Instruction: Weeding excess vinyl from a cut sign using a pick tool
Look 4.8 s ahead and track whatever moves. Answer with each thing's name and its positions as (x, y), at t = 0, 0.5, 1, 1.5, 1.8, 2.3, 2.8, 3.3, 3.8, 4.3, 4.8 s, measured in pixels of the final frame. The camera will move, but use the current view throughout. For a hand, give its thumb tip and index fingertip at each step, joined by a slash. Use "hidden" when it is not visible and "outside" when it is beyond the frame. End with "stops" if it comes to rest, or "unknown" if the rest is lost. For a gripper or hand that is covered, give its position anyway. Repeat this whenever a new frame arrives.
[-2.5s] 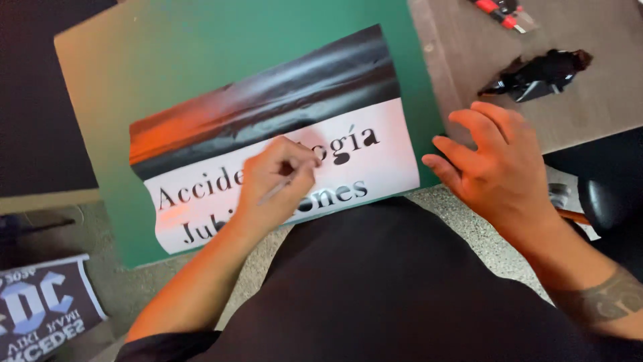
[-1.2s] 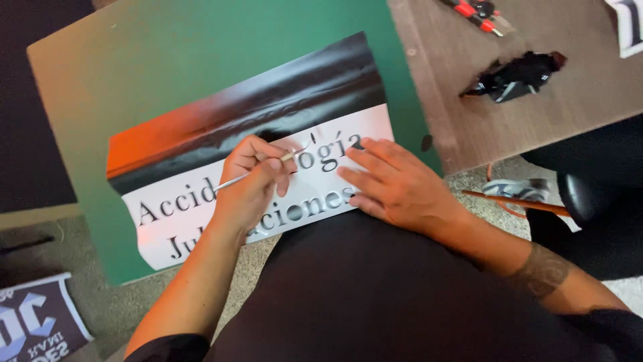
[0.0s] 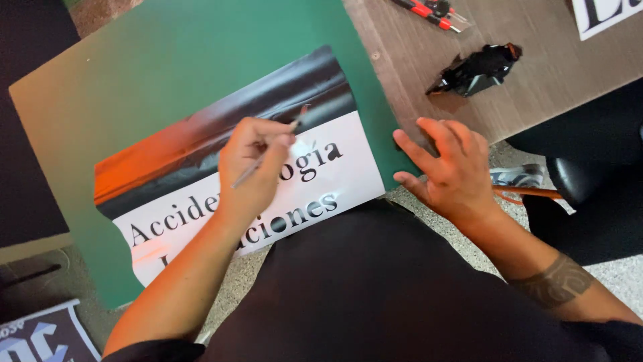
metal weeding pick: (266, 153) (281, 175) (289, 180) (276, 168) (286, 179) (276, 166) (355, 176) (369, 173) (223, 189) (27, 327) (169, 289)
left hand: (283, 136)/(288, 125) (299, 163)/(302, 156) (301, 166)/(308, 162) (289, 156)/(298, 158) (299, 164)/(306, 163) (288, 157)/(296, 159) (366, 172)/(369, 164) (387, 166)/(388, 162) (237, 169)/(239, 159) (35, 305)/(35, 305) (183, 278)/(182, 278)
right hand: (397, 177)/(399, 135) (338, 196)/(330, 156) (334, 190)/(327, 156) (335, 190)/(327, 157) (336, 190)/(328, 157) (336, 190)/(329, 157) (403, 210)/(408, 198) (423, 177)/(418, 151) (444, 171)/(442, 125) (282, 245)/(262, 239) (228, 271)/(209, 253)

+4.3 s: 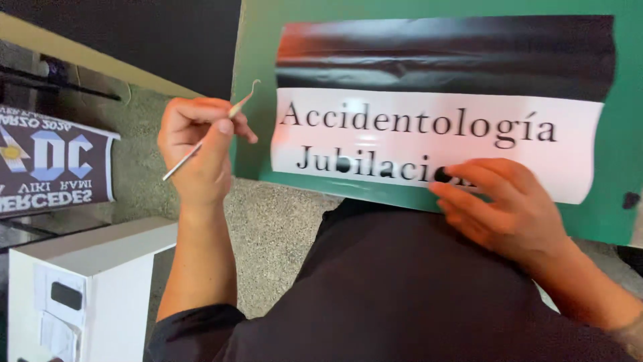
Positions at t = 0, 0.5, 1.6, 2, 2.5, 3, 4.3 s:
metal weeding pick: (212, 134) (301, 176) (300, 154) (557, 213) (574, 214) (579, 197) (339, 183)
left hand: (230, 117)/(224, 117) (318, 175)/(320, 173) (328, 150)/(329, 140) (580, 219)/(589, 208) (591, 214)/(602, 212) (601, 182)/(617, 179) (347, 182)/(348, 187)
right hand: (446, 202)/(435, 185) (364, 193)/(357, 166) (405, 221)/(395, 209) (571, 272)/(567, 252) (638, 246)/outside (642, 232)/outside (395, 201)/(393, 174)

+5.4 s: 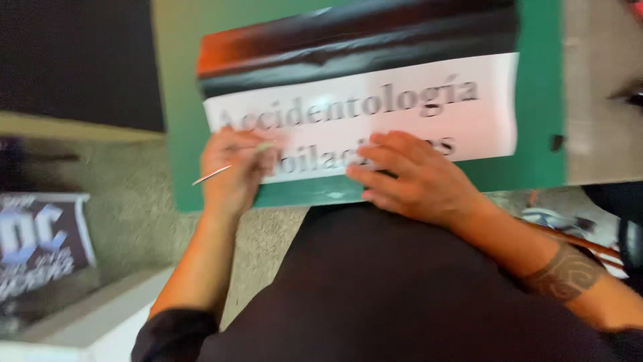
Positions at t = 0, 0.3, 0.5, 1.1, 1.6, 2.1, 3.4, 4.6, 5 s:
metal weeding pick: (239, 162) (395, 162) (500, 164) (508, 134) (217, 163) (335, 183) (322, 170) (501, 156) (392, 121)
left hand: (253, 153)/(256, 150) (418, 151)/(429, 147) (518, 163)/(525, 154) (517, 129)/(525, 127) (230, 142)/(219, 143) (345, 181)/(352, 177) (337, 165)/(337, 166) (520, 153)/(526, 147) (418, 101)/(420, 97)
right hand: (363, 198)/(352, 175) (492, 208)/(485, 192) (564, 180)/(578, 153) (535, 173)/(544, 137) (482, 167)/(501, 127) (388, 183)/(391, 163) (387, 181)/(391, 162) (566, 188)/(570, 164) (532, 185)/(550, 134)

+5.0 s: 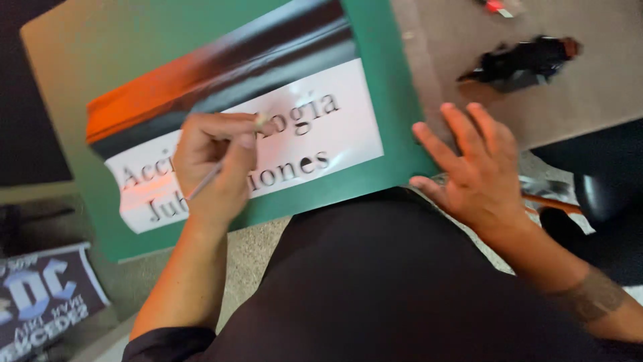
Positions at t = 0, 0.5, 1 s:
metal weeding pick: (229, 158) (272, 199) (280, 201)
left hand: (252, 133)/(253, 130) (281, 188)/(286, 184) (283, 191)/(289, 191)
right hand: (409, 180)/(417, 127) (359, 205)/(356, 160) (319, 189)/(317, 163)

